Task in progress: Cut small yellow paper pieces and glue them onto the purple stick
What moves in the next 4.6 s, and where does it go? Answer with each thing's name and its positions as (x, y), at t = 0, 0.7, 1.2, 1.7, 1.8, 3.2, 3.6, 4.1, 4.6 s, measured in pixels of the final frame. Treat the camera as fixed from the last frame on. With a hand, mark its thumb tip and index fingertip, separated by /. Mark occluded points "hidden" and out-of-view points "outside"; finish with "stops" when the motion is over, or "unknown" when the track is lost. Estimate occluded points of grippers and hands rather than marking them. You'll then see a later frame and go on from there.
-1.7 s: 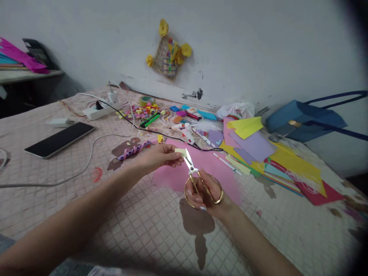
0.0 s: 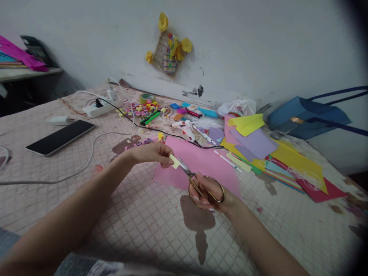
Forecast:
small pale yellow paper piece: (175, 162) (174, 162) (174, 164) (175, 169) (175, 172) (179, 171) stops
left hand: (173, 165)/(174, 166) (172, 166)/(172, 167) (172, 168)/(172, 169) (173, 173)/(172, 174) (173, 174)/(170, 175) (177, 144)/(172, 153) (179, 151)/(181, 152) (182, 152)/(181, 154) (183, 154)/(181, 158)
right hand: (196, 172)/(197, 199) (193, 176)/(196, 201) (191, 178)/(194, 201) (190, 178)/(194, 201) (192, 176)/(195, 198) (196, 175)/(197, 200) (197, 172)/(190, 195) (193, 173)/(191, 189) (187, 180)/(196, 188)

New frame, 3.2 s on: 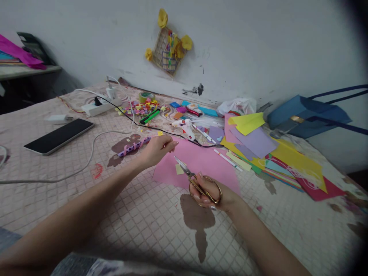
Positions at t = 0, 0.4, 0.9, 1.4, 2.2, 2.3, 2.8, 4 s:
gold-handled scissors: (195, 180) (196, 177) (195, 173) (194, 175) (212, 160) (217, 158) (219, 154) (206, 156)
left hand: (177, 143)/(172, 151) (179, 150)/(181, 151) (182, 151)/(181, 153) (183, 153)/(181, 157) (168, 145)/(165, 152) (166, 147)/(169, 147) (202, 174)/(208, 167) (191, 158)/(190, 156)
right hand: (196, 174)/(197, 199) (197, 172)/(190, 194) (193, 172)/(191, 188) (187, 179)/(196, 187) (207, 161)/(206, 171) (211, 157)/(208, 167) (214, 158)/(215, 165) (199, 164)/(196, 166)

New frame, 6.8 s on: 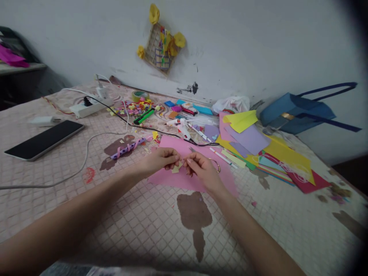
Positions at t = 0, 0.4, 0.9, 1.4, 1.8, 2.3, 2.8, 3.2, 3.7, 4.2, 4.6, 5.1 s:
left hand: (182, 158)/(179, 164) (186, 162)/(180, 170) (185, 163)/(182, 167) (186, 164)/(183, 168) (187, 161)/(184, 167) (188, 165)/(185, 167) (189, 170)/(185, 169) (191, 169)/(185, 170) (187, 164)/(181, 165) (186, 176)/(181, 173) (181, 160)/(182, 163) (174, 169)/(172, 165)
right hand: (187, 159)/(186, 161) (187, 162)/(185, 164) (189, 164)/(187, 166) (188, 163)/(188, 168) (190, 161)/(188, 166) (189, 163)/(188, 169) (188, 165)/(191, 175) (190, 161)/(191, 172) (194, 158)/(194, 172) (185, 168)/(190, 180) (199, 156)/(203, 168) (193, 164)/(191, 163)

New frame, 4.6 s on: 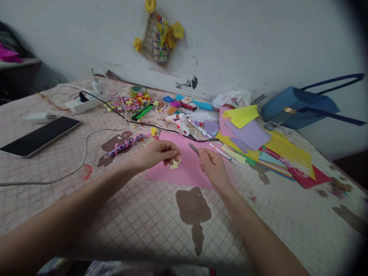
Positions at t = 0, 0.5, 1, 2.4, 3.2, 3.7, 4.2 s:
small pale yellow paper piece: (178, 161) (176, 161) (183, 157) (186, 161) (184, 159) (184, 158) (185, 164)
left hand: (179, 156)/(180, 159) (173, 165)/(171, 161) (182, 159)/(181, 156) (186, 162)/(183, 162) (187, 163)/(183, 163) (186, 159)/(182, 163) (180, 150)/(179, 158)
right hand: (198, 152)/(202, 164) (192, 160)/(190, 159) (186, 160)/(187, 161) (189, 157)/(189, 163) (188, 158)/(188, 165) (188, 158)/(188, 164) (188, 162)/(191, 167)

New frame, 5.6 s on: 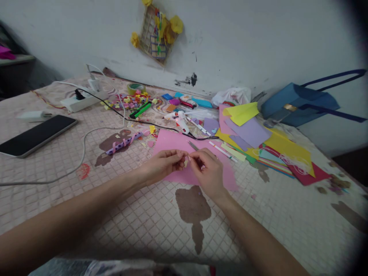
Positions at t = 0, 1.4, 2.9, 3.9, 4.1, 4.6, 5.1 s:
small pale yellow paper piece: (186, 159) (186, 157) (186, 163) (176, 158) hidden hidden hidden
left hand: (184, 156)/(189, 156) (183, 156)/(187, 158) (188, 158)/(187, 162) (178, 149)/(176, 148) (186, 163)/(181, 155) (185, 160)/(182, 161) (185, 163)/(179, 162)
right hand: (193, 158)/(189, 160) (188, 159)/(188, 155) (192, 156)/(190, 163) (188, 161)/(189, 163) (186, 160)/(187, 161) (186, 160)/(186, 152) (187, 156)/(187, 162)

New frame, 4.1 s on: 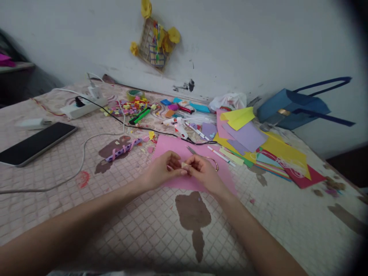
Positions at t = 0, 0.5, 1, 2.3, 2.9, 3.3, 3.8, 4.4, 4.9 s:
gold-handled scissors: (200, 156) (200, 156) (200, 156) (203, 159) (188, 167) (186, 169) (187, 169) (187, 168) (189, 165)
small pale yellow paper piece: (184, 166) (184, 166) (182, 163) (178, 159) (173, 150) stops
left hand: (185, 169)/(181, 160) (185, 166)/(181, 166) (184, 168)/(179, 168) (181, 162)/(176, 165) (174, 151)/(172, 155) stops
right hand: (185, 165)/(187, 166) (185, 165)/(185, 158) (187, 162)/(186, 167) (203, 163)/(211, 164) (186, 169)/(187, 177) (185, 172)/(189, 181) (185, 173)/(190, 182) (184, 173)/(191, 181) (187, 167)/(189, 177)

